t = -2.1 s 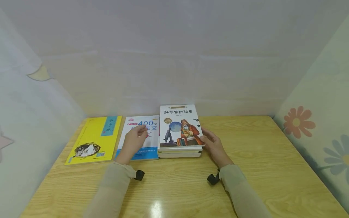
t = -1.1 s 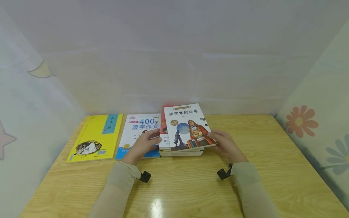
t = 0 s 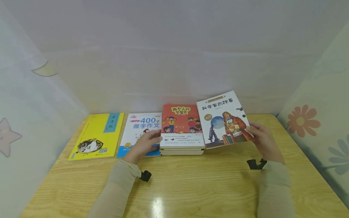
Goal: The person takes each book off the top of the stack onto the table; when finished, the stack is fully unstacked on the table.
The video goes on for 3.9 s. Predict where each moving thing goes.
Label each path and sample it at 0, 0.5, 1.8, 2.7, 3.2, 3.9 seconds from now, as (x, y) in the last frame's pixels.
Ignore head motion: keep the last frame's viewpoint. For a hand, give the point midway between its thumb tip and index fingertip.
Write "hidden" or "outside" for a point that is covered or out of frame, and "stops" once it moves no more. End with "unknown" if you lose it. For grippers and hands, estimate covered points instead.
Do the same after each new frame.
white book with scientist cover: (224, 119) (223, 127) (217, 130) stops
red book with white band: (182, 125) (182, 125) (182, 125) (182, 125) (183, 126) (190, 129)
right hand: (240, 125) (235, 132) (226, 127) (195, 132) (198, 133) (206, 135)

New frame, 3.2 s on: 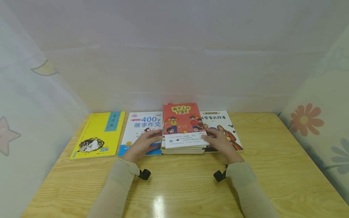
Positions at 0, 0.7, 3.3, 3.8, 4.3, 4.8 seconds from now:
red book with white band: (184, 125) (190, 128) (253, 131) stops
right hand: (199, 132) (207, 134) (272, 134) (261, 130) (217, 128) (199, 134)

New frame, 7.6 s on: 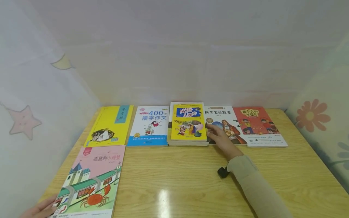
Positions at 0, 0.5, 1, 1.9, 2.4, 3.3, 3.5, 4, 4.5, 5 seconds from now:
small yellow cartoon book: (188, 122) (188, 122) (188, 122) (188, 122) (189, 121) (183, 115) (173, 115) (146, 145) (137, 175) (136, 178)

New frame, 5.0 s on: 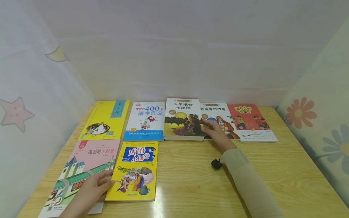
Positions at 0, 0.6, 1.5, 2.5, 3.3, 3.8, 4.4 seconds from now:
small yellow cartoon book: (134, 170) (143, 172) stops
white book with sunset couple cover: (184, 117) (184, 117) (184, 117) (188, 119) (196, 125) (201, 159) (190, 175)
left hand: (111, 175) (116, 171) (156, 120) (162, 124) stops
right hand: (197, 123) (197, 123) (195, 124) (201, 125) (211, 127) (218, 161) (206, 178)

